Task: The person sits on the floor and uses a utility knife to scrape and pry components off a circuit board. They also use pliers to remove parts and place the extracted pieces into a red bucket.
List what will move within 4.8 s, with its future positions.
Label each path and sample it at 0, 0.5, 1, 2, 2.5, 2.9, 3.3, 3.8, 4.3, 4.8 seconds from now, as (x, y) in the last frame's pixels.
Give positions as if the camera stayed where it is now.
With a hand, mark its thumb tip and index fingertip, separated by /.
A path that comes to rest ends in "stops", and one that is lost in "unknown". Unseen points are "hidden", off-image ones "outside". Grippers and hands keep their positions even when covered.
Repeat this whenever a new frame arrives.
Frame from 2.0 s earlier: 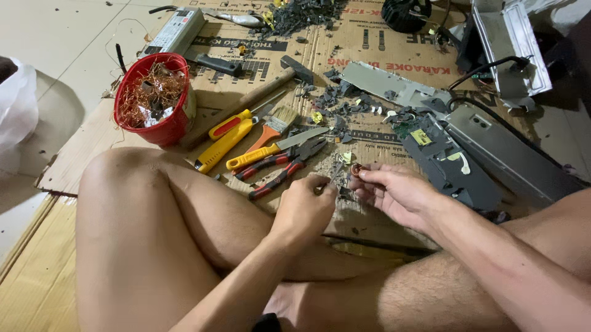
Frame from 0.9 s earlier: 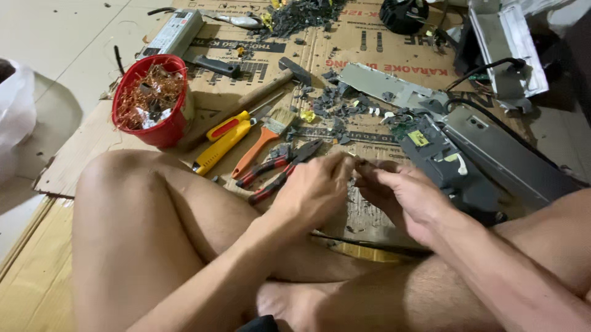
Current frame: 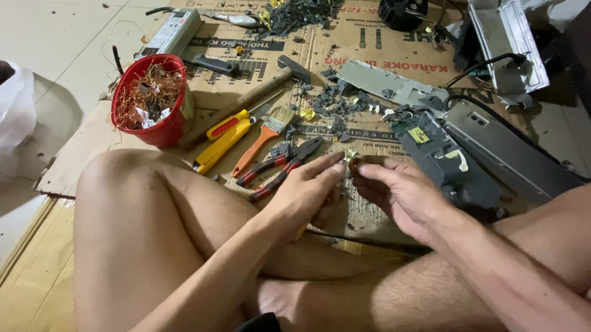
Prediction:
yellow-handled knife: (332, 187) (337, 189) (343, 182) (335, 193) (336, 192) (340, 180) (332, 191) (329, 191) (327, 188) (339, 171)
left hand: (341, 167)/(341, 155) (350, 179)/(353, 165) (349, 176)/(355, 165) (347, 175)/(353, 162) (350, 178)/(356, 165) (344, 174)/(354, 170) (346, 173)/(348, 163) (340, 168)/(343, 162) (337, 167)/(345, 168) (352, 176)/(345, 184)
right hand: (359, 171)/(355, 160) (361, 173)/(357, 159) (357, 170)/(356, 163) (365, 171)/(358, 155) (358, 175)/(355, 164) (363, 174)/(356, 166) (369, 173)/(358, 171) (371, 173)/(365, 170) (362, 172)/(361, 161) (351, 174)/(351, 161)

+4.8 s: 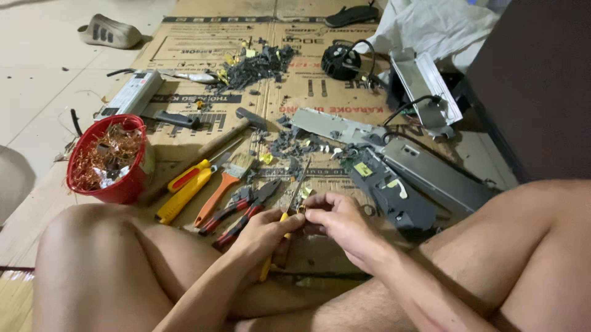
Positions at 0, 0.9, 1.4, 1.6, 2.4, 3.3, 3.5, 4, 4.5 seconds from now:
yellow-handled knife: (286, 216) (276, 206) (266, 208) stops
circuit board coated in gray compound: (387, 192) (387, 192) (387, 192) (387, 192) (387, 192) (341, 224) (342, 224) (340, 226) (336, 227)
small amber-handled screwdriver: hidden hidden (287, 240) (287, 240) (287, 240) (278, 223) (280, 230) hidden hidden
left hand: (305, 216)/(300, 224) (294, 217)/(290, 206) (269, 203)/(275, 208) (216, 174)/(220, 184) (273, 224)/(273, 222) (279, 227)/(284, 224) (273, 237)/(283, 237) (275, 221)/(277, 228) (282, 207)/(272, 207)
right hand: (302, 215)/(303, 203) (301, 213)/(300, 215) (310, 216)/(304, 218) (308, 226)/(305, 226) (306, 231)/(304, 229) (335, 241)/(324, 206) (326, 241)/(319, 205) (345, 225)/(322, 205) (308, 252)/(316, 208)

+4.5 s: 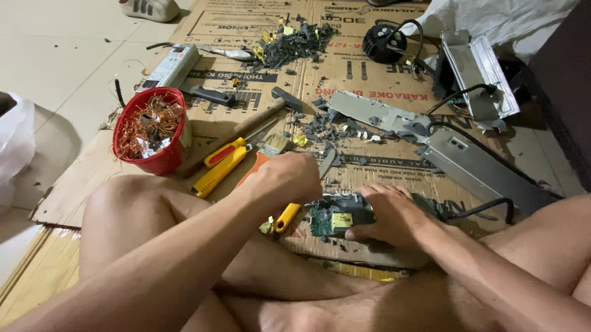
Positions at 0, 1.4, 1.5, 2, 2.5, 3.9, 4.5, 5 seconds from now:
circuit board coated in gray compound: (375, 215) (375, 211) (376, 212) (372, 213) (377, 213) (374, 214) (376, 213) (399, 212)
left hand: (319, 190)/(307, 189) (311, 194)/(313, 183) (316, 188)/(316, 185) (312, 231)/(316, 225) (312, 195)/(310, 202) (302, 223)/(307, 227) (301, 227)/(301, 228) (301, 223)/(300, 211)
right hand: (342, 237)/(351, 194) (340, 236)/(352, 202) (339, 236)/(355, 200) (356, 230)/(357, 189) (345, 240)/(356, 205) (318, 212)/(325, 201) (360, 223)/(342, 190) (357, 205)/(376, 180)

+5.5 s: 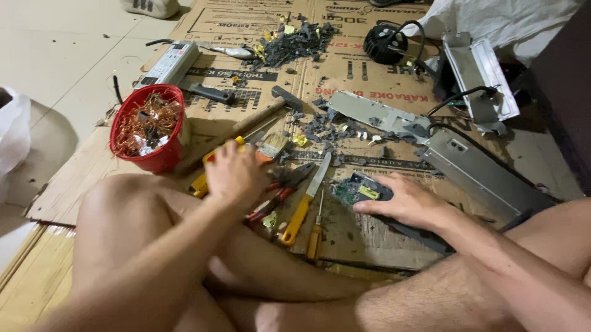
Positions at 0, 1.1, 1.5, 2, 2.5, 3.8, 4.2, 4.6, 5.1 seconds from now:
red and yellow screwdriver: (237, 142) (322, 210) (322, 209) (324, 210) (323, 209) (325, 214) (330, 217) (323, 214) (327, 217)
left hand: (261, 172)/(251, 159) (321, 217)/(311, 224) (321, 219)/(311, 221) (326, 221)/(319, 219) (324, 222)/(316, 217) (317, 228)/(312, 219) (344, 233)/(322, 222) (334, 217)/(329, 231) (329, 219)/(318, 236)
right hand: (357, 208)/(377, 177) (356, 215)/(366, 171) (358, 213)/(368, 171) (353, 214)/(369, 177) (354, 213)/(369, 178) (357, 215)/(367, 171) (356, 216)/(368, 171) (353, 221)/(368, 180) (355, 216)/(366, 171)

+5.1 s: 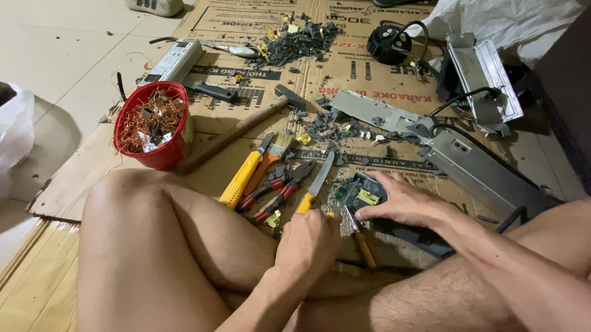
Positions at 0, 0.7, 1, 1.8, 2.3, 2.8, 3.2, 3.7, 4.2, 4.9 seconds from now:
left hand: (331, 218)/(320, 235) (320, 234)/(316, 218) (336, 216)/(317, 224) (331, 223)/(325, 224) (339, 220)/(322, 217) (336, 225)/(325, 235) (335, 224)/(326, 226) (333, 217)/(326, 232) (326, 216)/(321, 233) (334, 233)/(318, 225)

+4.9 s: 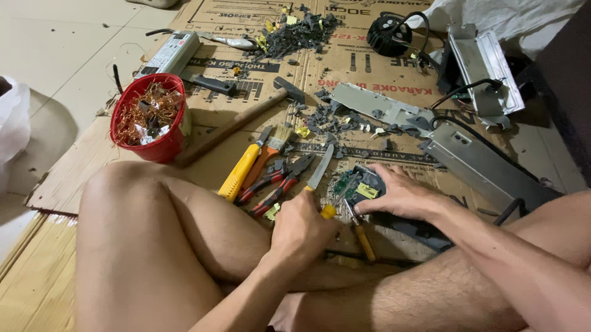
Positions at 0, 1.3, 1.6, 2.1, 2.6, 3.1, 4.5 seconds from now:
red and yellow screwdriver: (328, 211) (329, 214) (323, 208) (321, 206) (311, 199) (306, 180) (295, 188)
left hand: (334, 225)/(317, 217) (344, 227)/(321, 218) (339, 209)/(330, 225) (333, 202)/(320, 218) (323, 201)/(318, 210) (352, 178)/(346, 183) (344, 162)/(329, 175)
right hand: (353, 215)/(368, 173) (354, 211)/(369, 172) (353, 211)/(369, 171) (354, 213)/(369, 171) (353, 213)/(368, 172) (362, 206)/(367, 173) (353, 216)/(367, 174)

